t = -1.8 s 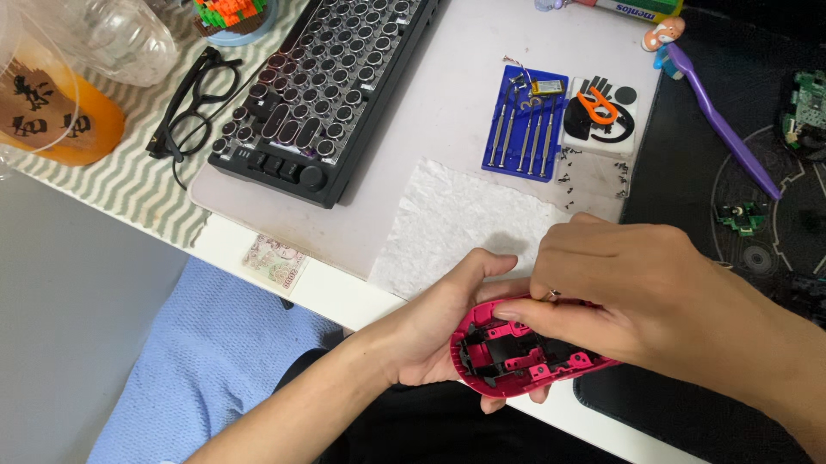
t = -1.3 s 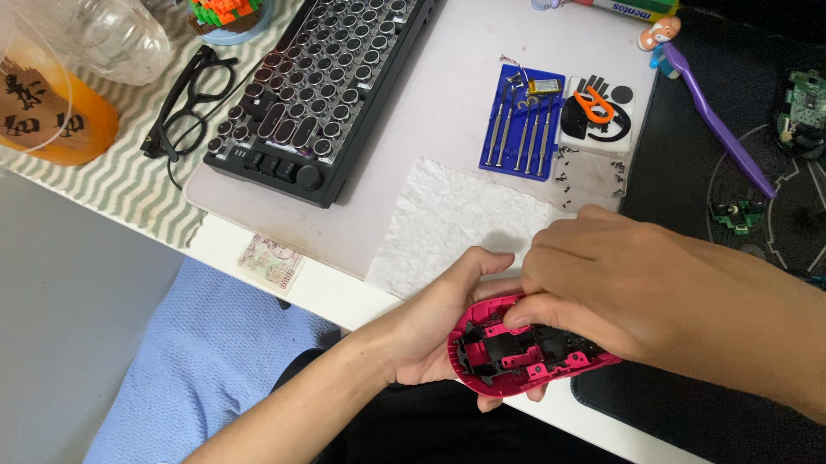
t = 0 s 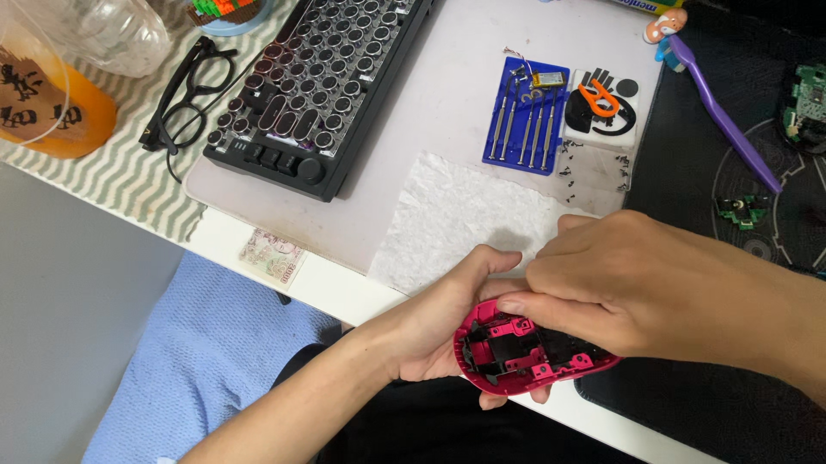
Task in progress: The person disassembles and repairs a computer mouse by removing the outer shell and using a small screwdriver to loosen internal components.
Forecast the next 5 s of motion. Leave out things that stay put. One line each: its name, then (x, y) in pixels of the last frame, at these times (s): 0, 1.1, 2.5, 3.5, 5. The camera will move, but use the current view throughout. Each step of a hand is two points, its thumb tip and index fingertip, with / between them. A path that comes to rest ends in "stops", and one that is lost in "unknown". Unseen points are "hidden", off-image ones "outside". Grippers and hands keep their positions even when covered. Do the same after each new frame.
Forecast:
pink computer mouse shell: (537, 344) (538, 346) (576, 308) (553, 293) (532, 271)
small metal precision screwdriver: hidden hidden hidden (665, 302) (613, 235)
left hand: (524, 255)/(578, 332) (525, 259)/(571, 336) (568, 261)/(601, 231) (577, 330)/(583, 226) (517, 256)/(514, 205)
right hand: (522, 310)/(595, 316) (515, 314)/(576, 322) (742, 240)/(714, 236) (609, 309)/(604, 271) (582, 247)/(606, 289)

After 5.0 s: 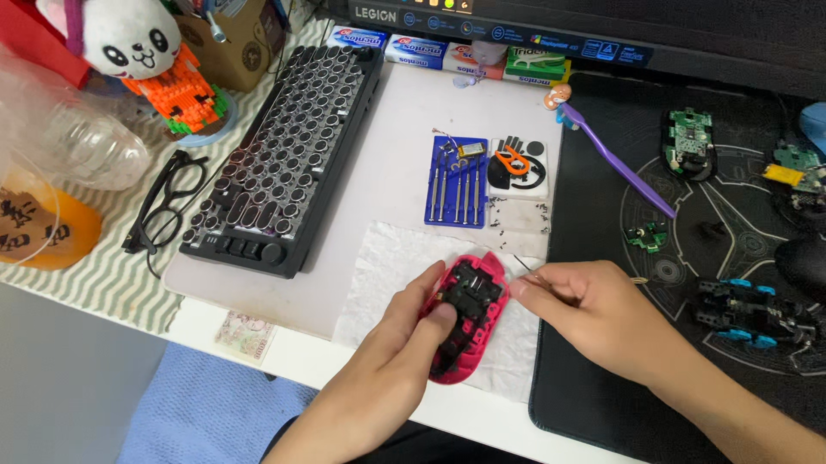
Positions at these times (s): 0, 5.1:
small metal precision screwdriver: (536, 275) (585, 201)
right hand: (513, 288)/(540, 323) (594, 183)/(599, 185)

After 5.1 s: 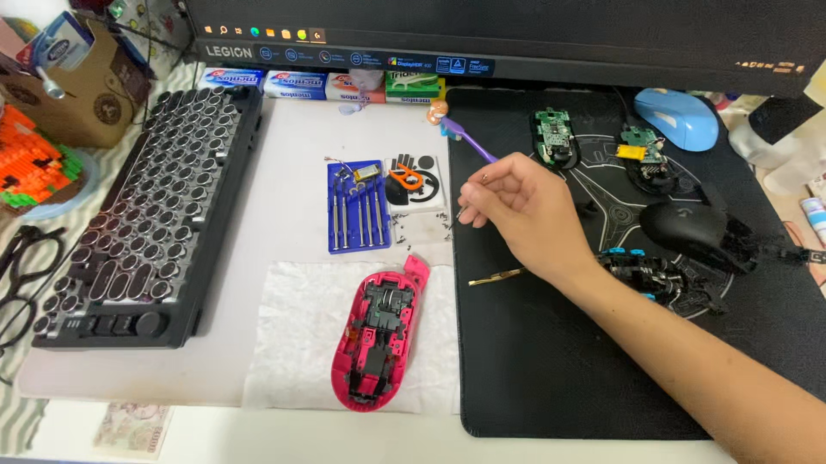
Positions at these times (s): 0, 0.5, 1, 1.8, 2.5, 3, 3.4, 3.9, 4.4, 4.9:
pink computer mouse shell: (378, 338) (378, 338) (378, 338) (379, 342) (399, 344) (396, 342) (398, 343) (403, 344) stops
small metal precision screwdriver: (466, 208) (461, 212) (470, 202) (401, 304) (397, 307) (392, 304) (395, 308) (398, 312) stops
right hand: (469, 190)/(475, 190) (464, 194)/(473, 193) (467, 192)/(478, 189) (388, 318)/(395, 308) (381, 322)/(386, 304) (378, 315)/(385, 302) (380, 316)/(388, 306) stops

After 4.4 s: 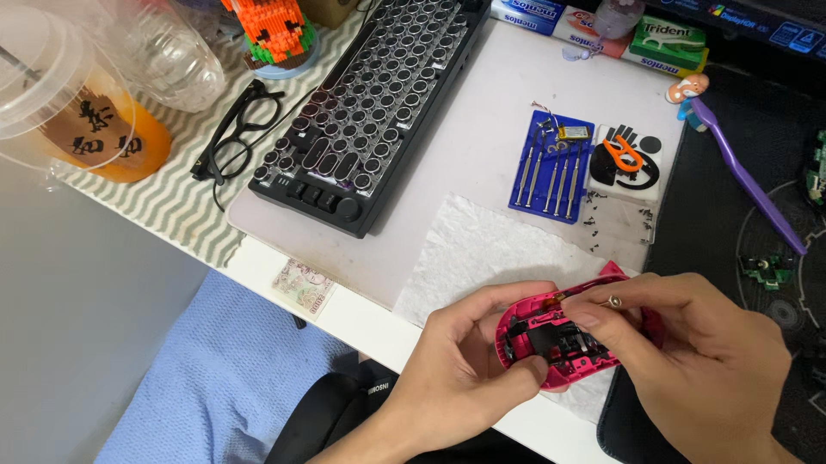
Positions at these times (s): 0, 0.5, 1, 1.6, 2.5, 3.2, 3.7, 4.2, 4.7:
pink computer mouse shell: (576, 331) (576, 332) (576, 334) (576, 336) (565, 329) (561, 318) stops
small metal precision screwdriver: (605, 303) (607, 305) (609, 307) (608, 311) (618, 334) (601, 334) stops
left hand: (546, 367)/(560, 294) (542, 368)/(559, 294) (544, 371)/(562, 296) (548, 372)/(565, 295) (537, 349)/(553, 291) (524, 351)/(544, 280) (523, 352)/(543, 281) (524, 351)/(541, 280) (530, 358)/(543, 283)
right hand: (581, 300)/(598, 294) (580, 303)/(601, 296) (583, 303)/(601, 298) (579, 306)/(600, 300) (590, 326)/(601, 325) (585, 317)/(599, 321) stops

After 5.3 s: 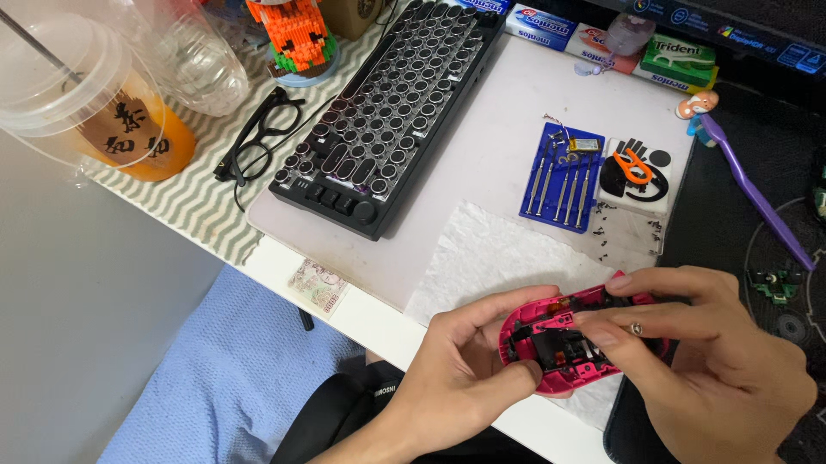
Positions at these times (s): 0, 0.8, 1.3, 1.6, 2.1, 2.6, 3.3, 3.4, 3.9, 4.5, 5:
small metal precision screwdriver: (617, 327) (613, 324) (612, 322) (614, 321) (627, 291) (620, 292) (618, 300) (618, 300) (619, 301) (618, 303) (616, 307)
right hand: (589, 310)/(615, 317) (581, 309)/(604, 317) (577, 311)/(607, 318) (579, 310)/(610, 319) (594, 291)/(626, 313) (586, 294)/(616, 312) (585, 300)/(613, 315) stops

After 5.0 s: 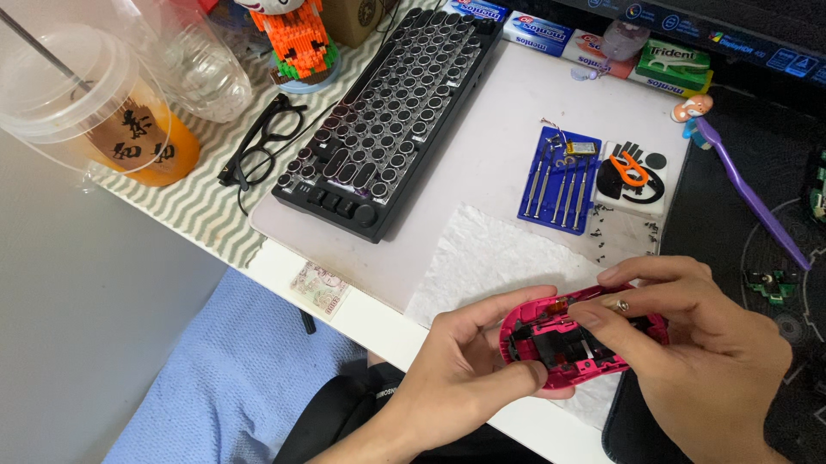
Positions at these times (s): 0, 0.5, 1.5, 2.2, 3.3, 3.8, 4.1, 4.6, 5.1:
small metal precision screwdriver: (612, 305) (611, 306) (614, 300) (612, 305) (614, 307) (613, 310) (610, 314) (598, 330) (590, 333)
right hand: (581, 304)/(607, 303) (581, 303)/(605, 306) (583, 301)/(611, 305) (575, 302)/(603, 304) (578, 303)/(607, 302) (575, 302)/(606, 304) (571, 305)/(604, 307) (559, 316)/(586, 324) (550, 321)/(583, 319)

